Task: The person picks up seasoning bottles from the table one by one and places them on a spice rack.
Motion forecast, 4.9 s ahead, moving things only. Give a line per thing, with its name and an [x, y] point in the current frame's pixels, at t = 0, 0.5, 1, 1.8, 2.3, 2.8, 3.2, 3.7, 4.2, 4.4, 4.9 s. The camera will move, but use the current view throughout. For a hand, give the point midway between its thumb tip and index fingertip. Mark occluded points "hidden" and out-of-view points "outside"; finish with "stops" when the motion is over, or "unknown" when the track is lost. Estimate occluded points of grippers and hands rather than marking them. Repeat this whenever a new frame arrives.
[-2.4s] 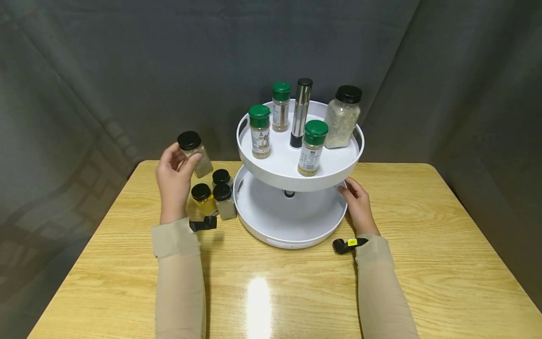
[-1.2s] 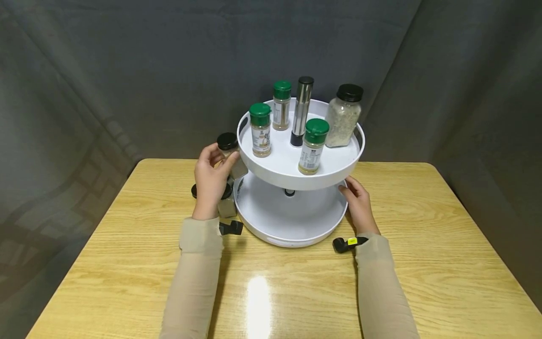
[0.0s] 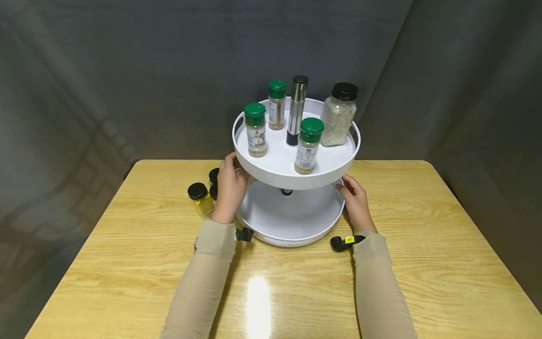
black-capped jar of beige seasoning: [245, 173] [250, 178] [251, 180] [252, 180] [253, 181] stops
left hand: [244, 159] [252, 166] [256, 167] [256, 168] [258, 166] [253, 163] [245, 158] [229, 158] [212, 164] [207, 168] [204, 180]

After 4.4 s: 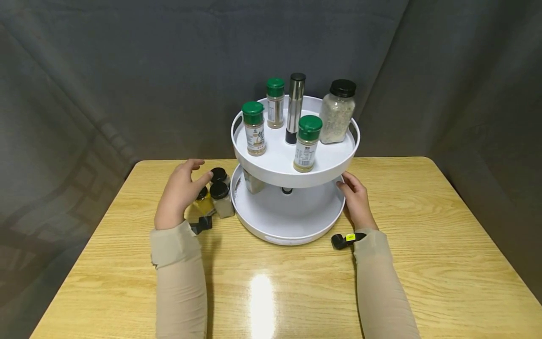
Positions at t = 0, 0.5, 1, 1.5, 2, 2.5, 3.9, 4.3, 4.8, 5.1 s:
black-capped jar of yellow spice: [203, 202] [203, 202] [202, 200] [202, 200] [202, 198] [200, 195] [196, 174] [196, 171] [213, 171] [218, 173]
left hand: [207, 167] [204, 180] [204, 191] [206, 197] [211, 201] [209, 199] [202, 177] [203, 171] [219, 170] [226, 172]

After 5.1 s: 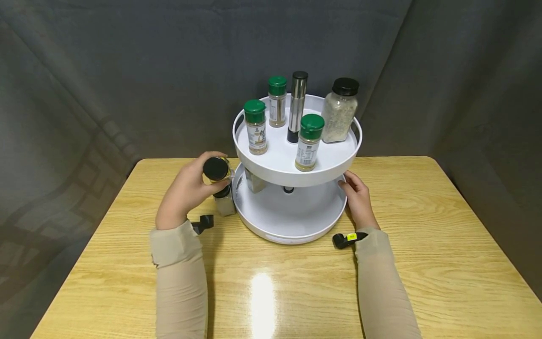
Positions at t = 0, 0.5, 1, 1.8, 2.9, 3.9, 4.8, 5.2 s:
black-capped jar of yellow spice: [219, 171] [235, 177] [244, 183] [258, 195] [267, 201] stops
left hand: [227, 171] [242, 178] [250, 188] [263, 191] [273, 200] [272, 202] [270, 201] [263, 200]

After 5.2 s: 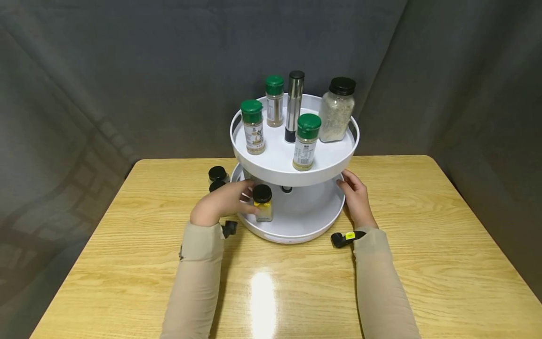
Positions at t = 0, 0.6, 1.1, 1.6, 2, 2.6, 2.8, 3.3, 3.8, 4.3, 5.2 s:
left hand: [261, 200] [255, 190] [247, 202] [245, 212] [244, 212] [251, 214] [252, 215] [250, 214] [251, 214] [253, 215] [249, 212]
right hand: [343, 173] [344, 173] [343, 174] [344, 175] [345, 177] [350, 180] [348, 176] [342, 177] [348, 191] [339, 186] [348, 180]

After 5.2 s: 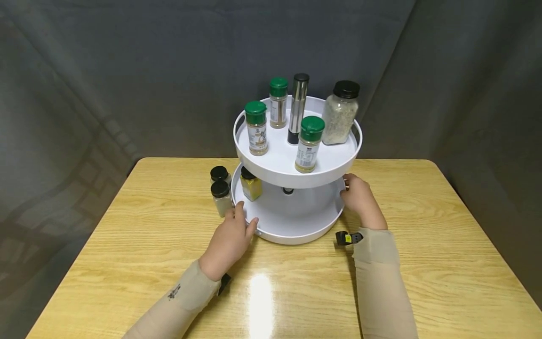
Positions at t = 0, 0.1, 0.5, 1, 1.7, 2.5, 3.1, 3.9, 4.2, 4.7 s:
left hand: [250, 212] [251, 213] [253, 216] [256, 220] [254, 215] [235, 193] [221, 188] [223, 193] stops
right hand: [350, 183] [350, 186] [349, 196] [344, 186] [344, 180] stops

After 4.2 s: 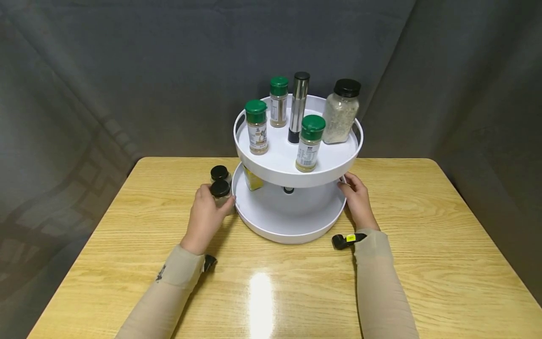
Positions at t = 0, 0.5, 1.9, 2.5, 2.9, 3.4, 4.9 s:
black-capped jar of gray seasoning: [222, 197] [223, 197] [235, 189] [247, 199] [251, 204] stops
left hand: [224, 195] [225, 196] [236, 189] [250, 197] [256, 204] stops

